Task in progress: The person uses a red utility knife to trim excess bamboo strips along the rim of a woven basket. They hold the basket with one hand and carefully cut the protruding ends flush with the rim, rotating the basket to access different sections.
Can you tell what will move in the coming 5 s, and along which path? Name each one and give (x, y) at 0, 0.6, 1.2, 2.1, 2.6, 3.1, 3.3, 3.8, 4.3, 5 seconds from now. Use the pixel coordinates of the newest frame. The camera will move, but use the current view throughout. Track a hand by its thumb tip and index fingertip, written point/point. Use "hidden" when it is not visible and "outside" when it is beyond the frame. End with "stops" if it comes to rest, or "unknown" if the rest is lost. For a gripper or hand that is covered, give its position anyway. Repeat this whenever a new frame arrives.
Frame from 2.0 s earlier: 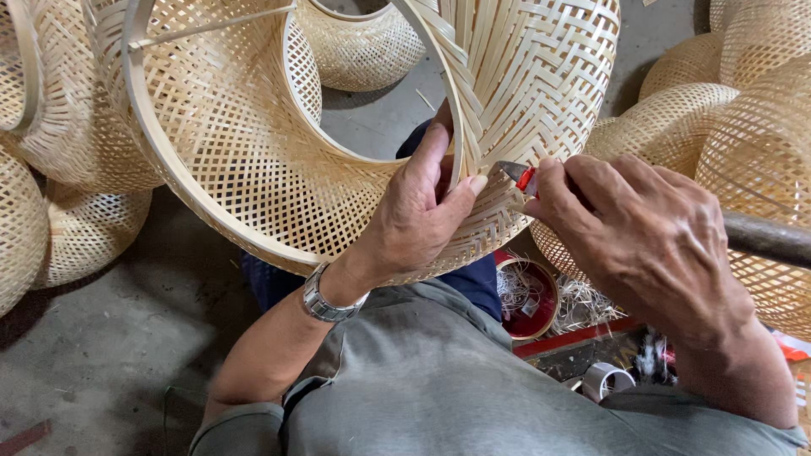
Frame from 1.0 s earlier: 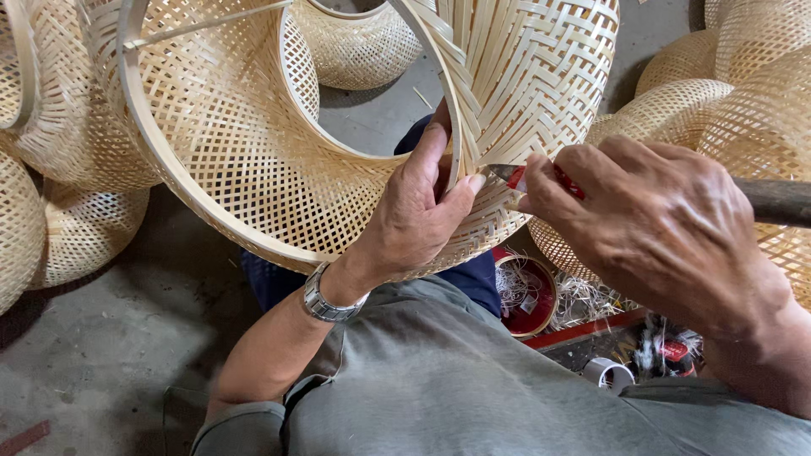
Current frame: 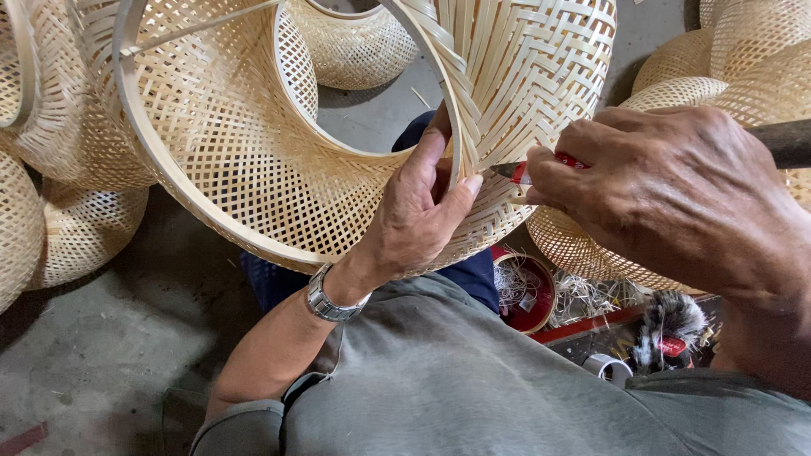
woven bamboo basket: (352, 108) (348, 113) (344, 117) (335, 112) (337, 111) (336, 109) (329, 106) (330, 103) stops
red knife with long dark handle: (646, 158) (654, 152) (655, 216) (659, 218) (660, 208) (672, 176) (647, 173) (647, 194) (629, 211) (651, 179)
left hand: (475, 180)/(464, 99) (481, 183)/(470, 105) (487, 183)/(485, 153) (472, 180)/(469, 112) (480, 184)/(473, 113) (475, 185)/(465, 111) (471, 177)/(458, 92) (468, 177)/(459, 98) (471, 176)/(463, 100) (475, 172)/(480, 129)
right hand: (557, 189)/(564, 167) (562, 194)/(565, 174) (571, 204)/(562, 175) (529, 215)/(547, 173) (568, 198)/(549, 172) (578, 178)/(551, 161) (524, 190)/(526, 154) (528, 209)/(536, 174) (520, 214)/(530, 176) (553, 178)/(530, 152)

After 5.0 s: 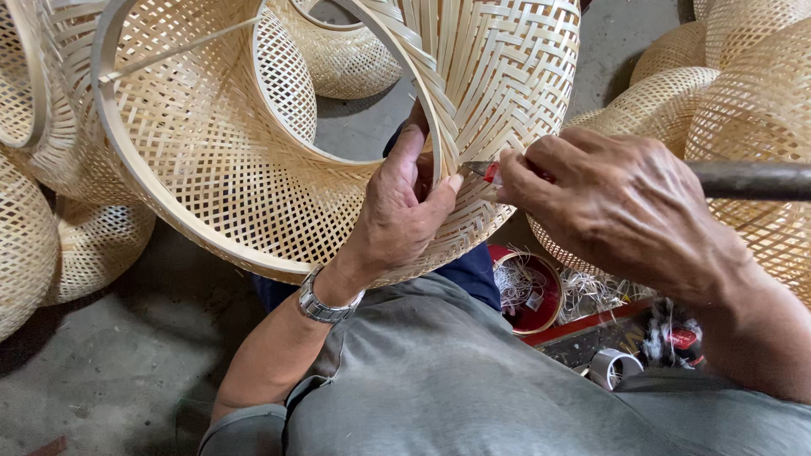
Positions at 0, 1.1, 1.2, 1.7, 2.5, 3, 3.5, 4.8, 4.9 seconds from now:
woven bamboo basket: (319, 117) (323, 113) (322, 114) (329, 112) (370, 121) (374, 107) (363, 108) (382, 97) (390, 97)
red knife with long dark handle: (634, 175) (621, 148) (620, 146) (615, 139) (561, 201) (541, 187) (533, 180) (625, 152) (620, 153)
left hand: (460, 177)/(463, 135) (449, 184)/(455, 131) (452, 185)/(458, 128) (443, 193)/(440, 109) (436, 157)/(439, 82) (431, 96)/(432, 36) (400, 132)/(404, 68) (446, 184)/(455, 175) (445, 182)/(444, 135)
right hand: (538, 179)/(514, 154) (507, 188)/(515, 174) (511, 177)/(505, 175) (503, 187)/(490, 178) (587, 163)/(567, 174) (570, 153)/(550, 136) (561, 142)/(541, 118) (593, 170)/(640, 47) (581, 172)/(616, 59)

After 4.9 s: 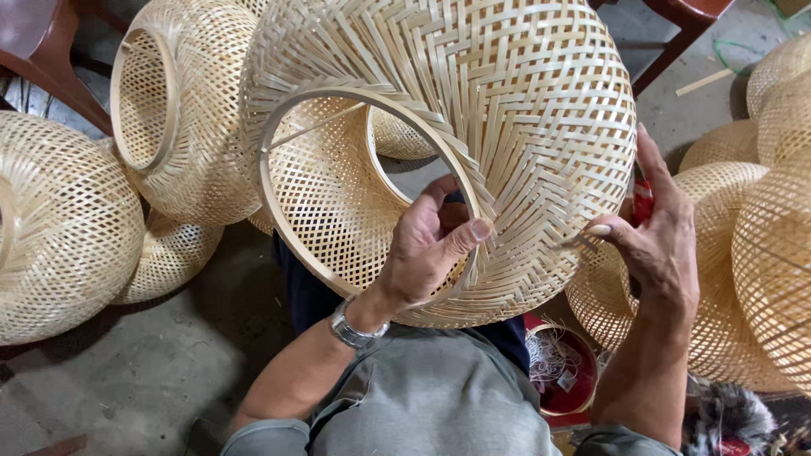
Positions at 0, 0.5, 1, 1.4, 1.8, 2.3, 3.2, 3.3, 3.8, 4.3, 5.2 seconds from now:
woven bamboo basket: (437, 149) (404, 139) (333, 111) (316, 117) (350, 130) (328, 134) (315, 98) (296, 99) (212, 196) (254, 161) (437, 70)
red knife with long dark handle: (640, 218) (607, 251) (506, 277) (493, 271) (498, 260) (478, 262) (444, 264) (434, 269) (426, 272) (428, 266) (427, 239)
left hand: (478, 225)/(480, 186) (363, 73)/(376, 79) (427, 134)/(422, 163) (433, 150)/(428, 167) (450, 192)/(440, 183) (455, 191)/(444, 180) (486, 190)/(457, 167) (463, 200)/(427, 154) (328, 200)/(344, 185) (371, 148)/(390, 150) (368, 157)/(380, 154)
right hand: (601, 230)/(640, 137) (557, 251)/(583, 176) (511, 225)/(503, 208) (496, 225)/(486, 218) (495, 214)/(484, 203) (476, 215)/(469, 231) (486, 200)/(452, 205) (472, 197)/(444, 209) (439, 201)/(418, 217) (447, 205)/(425, 214) (467, 162)/(436, 156)

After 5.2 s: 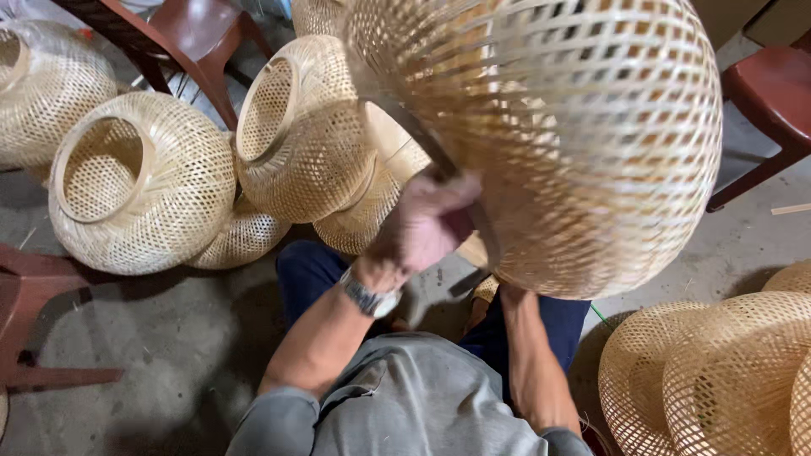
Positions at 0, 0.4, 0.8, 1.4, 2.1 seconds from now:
woven bamboo basket: (539, 127) (449, 123) (398, 149) (370, 144) (349, 144)
red knife with long dark handle: (479, 276) (636, 212) (609, 203) (583, 200) (581, 203)
left hand: (462, 184)/(471, 184) (314, 162)/(352, 145) (310, 182)/(340, 163) (311, 172)/(337, 146) (311, 180)/(332, 158)
right hand: (539, 216)/(510, 202) (644, 191)/(616, 152) (627, 175)/(590, 161) (594, 156)/(578, 136) (579, 169)/(575, 125)

